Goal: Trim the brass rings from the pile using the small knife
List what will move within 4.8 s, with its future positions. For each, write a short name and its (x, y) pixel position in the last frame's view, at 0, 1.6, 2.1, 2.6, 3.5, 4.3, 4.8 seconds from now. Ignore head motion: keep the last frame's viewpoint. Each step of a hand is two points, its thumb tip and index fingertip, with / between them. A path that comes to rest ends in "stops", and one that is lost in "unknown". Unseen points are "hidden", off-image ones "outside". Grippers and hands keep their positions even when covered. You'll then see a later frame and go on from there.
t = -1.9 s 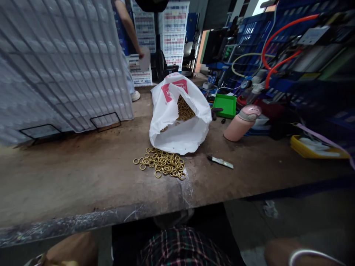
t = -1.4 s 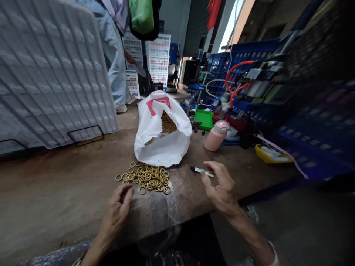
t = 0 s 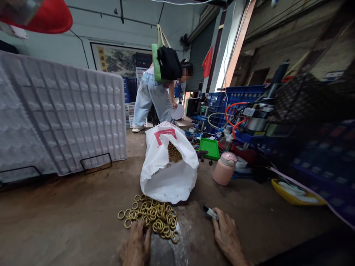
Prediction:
small knife with pale handle: (211, 213) hidden hidden (223, 223) (151, 242) (155, 240) (151, 257)
brass ring: hidden (139, 235) (140, 235) (142, 234) (137, 251) (138, 258) (142, 248)
left hand: (145, 229)/(147, 225) (139, 237)/(137, 237) unknown

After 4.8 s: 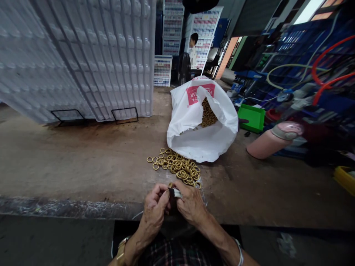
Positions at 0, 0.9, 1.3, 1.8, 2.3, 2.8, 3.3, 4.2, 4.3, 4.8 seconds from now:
small knife with pale handle: (176, 193) (163, 165) (164, 166) (176, 179) (176, 177) (173, 186) (167, 189) (155, 172) (159, 174) (174, 179)
brass ring: (171, 185) (152, 193) (150, 195) hidden hidden hidden hidden (141, 201) (141, 201) hidden
brass ring: hidden hidden hidden (162, 183) (165, 182) (165, 185) (163, 183) (143, 198) (143, 198) hidden
brass ring: (155, 166) (155, 166) (155, 166) (155, 166) (155, 166) (155, 166) (155, 166) (157, 167) (157, 169) (159, 185)
left hand: (172, 188)/(169, 194) (154, 189)/(154, 188) (152, 182)/(153, 186) (161, 179)/(161, 184) (167, 182)/(167, 188) (164, 183)/(163, 191) (161, 184)/(160, 192) (142, 183)/(146, 189) (144, 182)/(146, 188) (157, 181)/(156, 188)
right hand: (180, 196)/(172, 192) (170, 165)/(166, 161) (171, 168)/(165, 164) (166, 176)/(167, 184) (167, 177)/(169, 184) (171, 185)/(165, 185) (171, 192)/(164, 187) (163, 175)/(158, 171) (163, 176)/(159, 174) (163, 180)/(165, 186)

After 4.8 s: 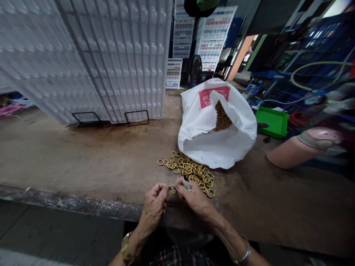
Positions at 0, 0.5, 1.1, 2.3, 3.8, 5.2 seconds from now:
small knife with pale handle: (186, 185) (183, 185) (178, 193) (158, 162) (183, 189) (168, 168)
brass ring: hidden hidden hidden (146, 207) hidden (154, 215)
brass ring: hidden hidden hidden (147, 203) hidden (155, 210)
brass ring: (171, 190) (173, 190) (171, 189) (147, 199) hidden (155, 207)
brass ring: (160, 162) (160, 162) (160, 162) hidden (173, 195) (160, 197)
left hand: (169, 185)/(168, 193) (173, 189)/(173, 199) (171, 188)/(170, 197) (148, 189)/(152, 192) (174, 193)/(174, 202) (159, 189)/(160, 196)
right hand: (175, 184)/(177, 191) (175, 185)/(177, 191) (180, 195)/(172, 192) (160, 164)/(160, 162) (175, 188)/(179, 197) (173, 173)/(170, 166)

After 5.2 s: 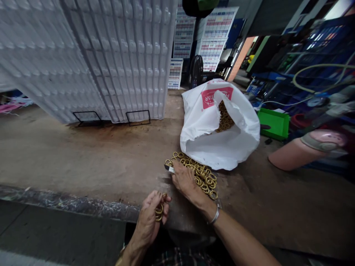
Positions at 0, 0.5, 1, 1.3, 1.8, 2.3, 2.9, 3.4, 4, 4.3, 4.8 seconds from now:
small knife with pale handle: (170, 169) (171, 168) (183, 173) (187, 179) (186, 183) (183, 189) (185, 187) (177, 198) (170, 171) (169, 168) (175, 172)
brass ring: hidden hidden (174, 180) (176, 191) (175, 193) (171, 194) (173, 196) (171, 193) (163, 209) (159, 209) hidden
brass ring: hidden hidden hidden (178, 172) (178, 172) (178, 172) (178, 172) (178, 172) (174, 174) (173, 174) (170, 175)
left hand: (162, 190)/(163, 198) (159, 189)/(160, 196) (170, 184)/(169, 179) (174, 191)/(178, 188) (172, 198)/(175, 194) (172, 195)/(173, 203) (172, 195)/(171, 203) (173, 194)/(171, 200) (163, 196)/(165, 206) (158, 191)/(156, 196) (149, 181)/(148, 181)
right hand: (176, 174)/(173, 167) (177, 168)/(174, 167) (177, 176)/(174, 175) (177, 188)/(177, 184) (176, 187)/(176, 189) (173, 190)/(175, 197) (176, 187)/(177, 196) (181, 202)/(174, 198) (176, 175)/(172, 169) (173, 169)/(171, 165) (172, 174)/(171, 173)

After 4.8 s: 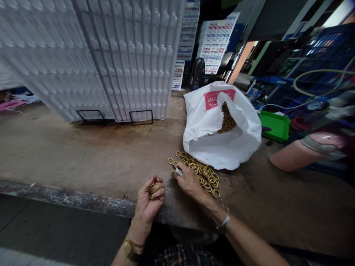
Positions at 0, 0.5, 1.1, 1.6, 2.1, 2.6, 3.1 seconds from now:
small knife with pale handle: (178, 171) (191, 179) (194, 180) (193, 180) (194, 184) (190, 184) (192, 189)
brass ring: (174, 174) (182, 187) (184, 187) (185, 191) (182, 187) (182, 192) (182, 191)
left hand: (153, 179)/(153, 178) (160, 178)/(162, 178) (170, 182)/(170, 182) (182, 187)/(180, 184) (179, 186)/(177, 188) (183, 190)/(181, 195) (180, 190)/(178, 196)
right hand: (176, 173)/(175, 172) (181, 185)/(182, 183) (181, 186)/(183, 185) (183, 190)/(184, 187) (184, 182)/(185, 189) (181, 186)/(184, 192) (184, 187)/(182, 191)

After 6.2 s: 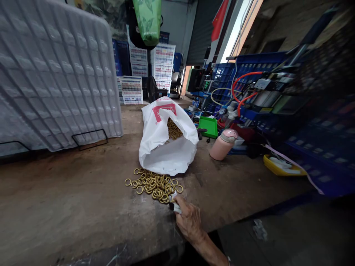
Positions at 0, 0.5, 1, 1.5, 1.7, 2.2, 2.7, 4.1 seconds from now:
small knife with pale handle: (175, 208) (174, 215) (168, 218) (162, 214) (161, 216) (161, 215) (153, 226) (142, 210)
brass ring: hidden (163, 214) (153, 219) (151, 223) (150, 225) (148, 224) (147, 220) (106, 242)
right hand: (182, 209)/(173, 202) (167, 212)/(163, 213) (157, 217)/(157, 221) (153, 215)/(155, 222) (152, 217)/(153, 224) (154, 216)/(153, 224) (159, 231)/(150, 229) (147, 213)/(142, 206)

